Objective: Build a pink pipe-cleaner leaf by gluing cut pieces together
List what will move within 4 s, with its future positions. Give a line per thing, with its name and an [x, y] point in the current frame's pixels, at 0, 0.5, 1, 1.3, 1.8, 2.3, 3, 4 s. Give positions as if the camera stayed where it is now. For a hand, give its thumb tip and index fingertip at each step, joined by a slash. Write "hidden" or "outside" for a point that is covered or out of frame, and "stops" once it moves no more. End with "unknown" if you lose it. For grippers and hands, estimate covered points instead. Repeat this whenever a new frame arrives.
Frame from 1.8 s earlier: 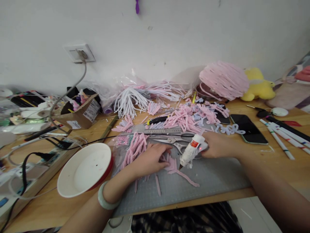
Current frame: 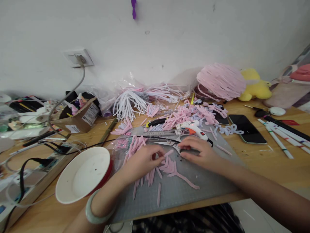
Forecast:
pink pipe-cleaner leaf with stem: [172, 169] [172, 169] [175, 173] [176, 174] [175, 171] stops
short pink pipe-cleaner piece: [168, 153] [175, 165] [177, 174] [180, 175] [177, 173] stops
left hand: [164, 158]/[164, 160] [174, 166]/[174, 166] [174, 171]/[177, 178] [176, 173]/[178, 178] [175, 178]/[174, 177] [170, 176]/[171, 177] [173, 177]/[173, 179] [175, 179]/[177, 180]
right hand: [182, 153]/[178, 149] [182, 168]/[178, 170] [184, 178]/[180, 181] [185, 176]/[182, 181] [181, 167]/[177, 173] [181, 164]/[176, 168] [181, 165]/[177, 171] [180, 163]/[177, 166]

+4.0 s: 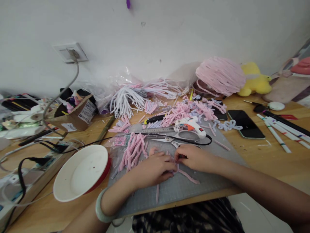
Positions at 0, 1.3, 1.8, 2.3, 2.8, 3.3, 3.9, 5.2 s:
pink pipe-cleaner leaf with stem: [176, 166] [173, 165] [169, 146] [171, 141] [169, 146] [170, 160] [172, 164] [172, 163]
short pink pipe-cleaner piece: [177, 168] [177, 170] [173, 152] [175, 149] [173, 154] [175, 166] hidden hidden
left hand: [173, 175]/[176, 176] [167, 158]/[169, 153] [155, 138]/[155, 131] [168, 149]/[163, 146] [169, 149]/[164, 146] [162, 147]/[163, 143] [175, 169]/[178, 164] [168, 154]/[170, 152]
right hand: [179, 159]/[176, 163] [178, 159]/[181, 159] [179, 154]/[183, 158] [177, 155]/[183, 160] [176, 160]/[181, 164] [182, 169]/[188, 170] [178, 164]/[179, 166] [176, 161]/[179, 162]

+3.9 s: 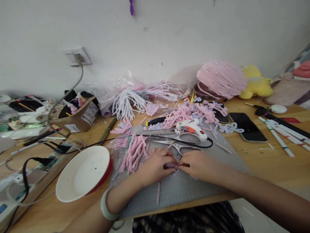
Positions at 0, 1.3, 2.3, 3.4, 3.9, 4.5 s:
pink pipe-cleaner leaf with stem: [173, 166] [173, 166] [173, 166] [173, 166] [177, 172] [175, 165]
left hand: [175, 171]/[178, 167] [168, 156]/[171, 154] [165, 154]/[166, 149] [173, 162]/[173, 163] [179, 175]/[178, 179] [169, 164]/[173, 164]
right hand: [179, 166]/[180, 168] [177, 164]/[180, 165] [178, 156]/[178, 158] [179, 165]/[179, 165] [184, 177]/[180, 178] [195, 130]/[197, 125]

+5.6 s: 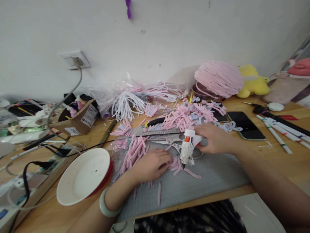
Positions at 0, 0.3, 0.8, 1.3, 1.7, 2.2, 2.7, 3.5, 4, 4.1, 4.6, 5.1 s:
white hot glue gun: [188, 145] [188, 145] [187, 147] [190, 143] [193, 122] [188, 130] stops
left hand: [170, 164]/[171, 167] [170, 164]/[171, 167] [170, 164]/[171, 167] [170, 164]/[172, 167] [171, 167]/[173, 167] [173, 165]/[174, 167] [176, 170]/[177, 171] [177, 173]/[178, 172] [178, 173]/[178, 170] [177, 173]/[178, 170] [180, 175]/[177, 173] [179, 175]/[178, 172]
right hand: [198, 145]/[192, 140] [198, 145]/[193, 140] [198, 144]/[194, 141] [199, 142]/[196, 137] [191, 129]/[195, 131] [188, 138]/[185, 140] [178, 155]/[181, 159] [179, 158]/[181, 162] [180, 157]/[180, 160] stops

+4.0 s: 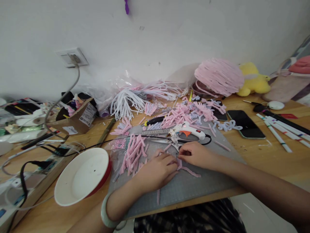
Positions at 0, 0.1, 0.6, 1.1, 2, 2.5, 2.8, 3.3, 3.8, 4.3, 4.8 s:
left hand: [177, 172]/[177, 169] [177, 172]/[178, 169] [179, 175]/[176, 172] [179, 174]/[177, 171] [176, 176]/[178, 173] [177, 175]/[179, 172] [177, 176]/[177, 174] [177, 175]/[179, 172] [177, 176]/[179, 174] [161, 152]/[162, 150] [142, 151]/[142, 151]
right hand: [179, 156]/[180, 159] [179, 157]/[180, 160] [181, 156]/[182, 160] [181, 157]/[182, 160] [182, 157]/[180, 161] [183, 160]/[179, 162] [182, 159]/[179, 162] [182, 160]/[180, 163] [184, 160]/[180, 162] [182, 155]/[181, 158] [190, 130]/[192, 127]

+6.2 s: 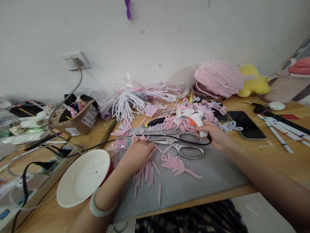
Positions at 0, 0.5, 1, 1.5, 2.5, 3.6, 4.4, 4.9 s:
white hot glue gun: [192, 116] [191, 116] [189, 118] [193, 124] [188, 126] [190, 128] stops
short pink pipe-cleaner piece: hidden hidden hidden [158, 163] [170, 170] [180, 175] [174, 157] [173, 156]
left hand: [155, 149]/[153, 151] [156, 149]/[156, 150] [152, 164]/[154, 168] [151, 161]/[155, 165] [168, 167]/[167, 170] [177, 178]/[185, 175] [171, 159]/[171, 166] [170, 157]/[171, 157]
right hand: [194, 128]/[197, 129] [194, 129]/[196, 129] [193, 130]/[196, 132] [194, 138]/[198, 132] [192, 127]/[191, 127] [192, 173]/[189, 176] [184, 165]/[179, 158] [176, 157]/[174, 158]

